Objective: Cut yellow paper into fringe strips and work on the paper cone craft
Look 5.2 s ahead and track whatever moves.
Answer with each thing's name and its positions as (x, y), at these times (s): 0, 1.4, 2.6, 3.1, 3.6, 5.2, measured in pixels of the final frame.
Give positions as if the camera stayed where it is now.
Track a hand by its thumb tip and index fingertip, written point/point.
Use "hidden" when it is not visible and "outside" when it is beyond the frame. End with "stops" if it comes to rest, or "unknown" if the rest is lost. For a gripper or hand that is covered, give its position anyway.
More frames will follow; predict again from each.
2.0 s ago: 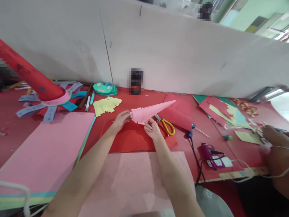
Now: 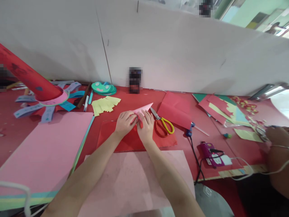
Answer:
pink paper cone: (142, 110) (144, 112) (141, 104) (133, 102) (136, 109) (130, 104)
left hand: (136, 118)/(136, 117) (133, 118)/(133, 121) (130, 113)/(131, 111) (128, 116)/(127, 114) (130, 117)/(132, 114) (133, 114)/(127, 105)
right hand: (140, 120)/(138, 113) (148, 115)/(146, 113) (135, 122)/(129, 122) (144, 116)/(147, 111) (139, 117)/(144, 108) (142, 116)/(149, 107)

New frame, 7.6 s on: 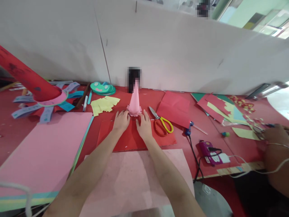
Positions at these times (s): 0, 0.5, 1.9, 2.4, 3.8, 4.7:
left hand: (127, 115)/(130, 113) (128, 117)/(130, 116) (132, 116)/(131, 111) (133, 116)/(133, 115) (133, 118)/(135, 114) (133, 117)/(135, 116)

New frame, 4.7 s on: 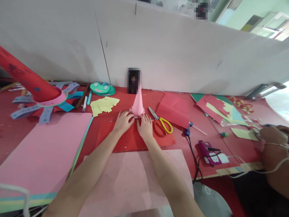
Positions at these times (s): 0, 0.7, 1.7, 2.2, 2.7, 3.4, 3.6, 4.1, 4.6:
pink paper cone: (138, 104) (138, 104) (138, 101) (132, 92) (116, 84) (117, 85) stops
left hand: (133, 118)/(135, 116) (134, 120)/(136, 117) (136, 108)/(127, 95) (134, 102)/(126, 90) (121, 94)/(108, 84) (123, 96)/(111, 85) (120, 97)/(107, 87) (129, 111)/(130, 108) (133, 115)/(132, 119)

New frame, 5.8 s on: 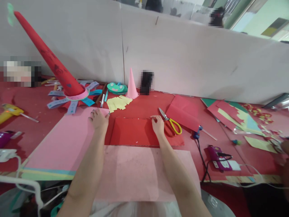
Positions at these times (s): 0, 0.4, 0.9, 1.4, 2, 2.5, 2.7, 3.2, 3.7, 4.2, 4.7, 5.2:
bright pink paper sheet: (70, 140) (69, 140) (68, 141) (76, 138) (80, 138) (80, 139) (80, 138) (77, 141) (69, 144) (65, 143) (64, 143) (61, 143)
left hand: (108, 114)/(98, 108) (104, 115)/(99, 109) (108, 116)/(101, 110) (120, 116)/(117, 109) (129, 119)/(127, 112) (119, 131)/(124, 121) (116, 133)/(123, 122) (112, 140)/(118, 128) (93, 143)/(96, 131) (97, 138)/(94, 132) (93, 139)/(92, 130) (85, 139)/(89, 134)
right hand: (154, 119)/(151, 118) (154, 119)/(150, 118) (153, 119)/(150, 118) (153, 119)/(149, 118) (147, 119)/(144, 117) (145, 120)/(141, 119) (136, 119)/(133, 125) (122, 123)/(121, 127) (118, 120)/(116, 122) (117, 124)/(114, 124) (117, 124)/(114, 125) (101, 133)/(96, 132)

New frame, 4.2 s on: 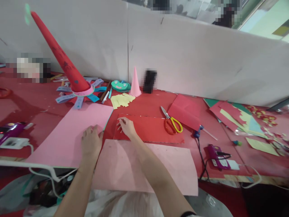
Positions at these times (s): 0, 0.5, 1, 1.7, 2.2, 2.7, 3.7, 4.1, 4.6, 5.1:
light blue paper sheet: hidden hidden hidden (97, 133) hidden hidden (96, 135) (97, 135) (102, 123) (127, 123)
left hand: (101, 132)/(98, 126) (98, 133)/(96, 124) (90, 132)/(93, 128) (89, 129)/(92, 125) (99, 130)/(98, 129) (98, 132)/(99, 131) (93, 132)/(95, 129) (95, 132)/(95, 131) (93, 132)/(93, 131) (101, 134)/(98, 133)
right hand: (120, 120)/(117, 120) (120, 120)/(117, 120) (105, 128)/(100, 126) (105, 129)/(103, 129) (105, 131)/(101, 130) (105, 130)/(101, 129) (97, 131)/(100, 127) (100, 130)/(99, 128) (99, 131)/(95, 129) (146, 119)/(145, 116)

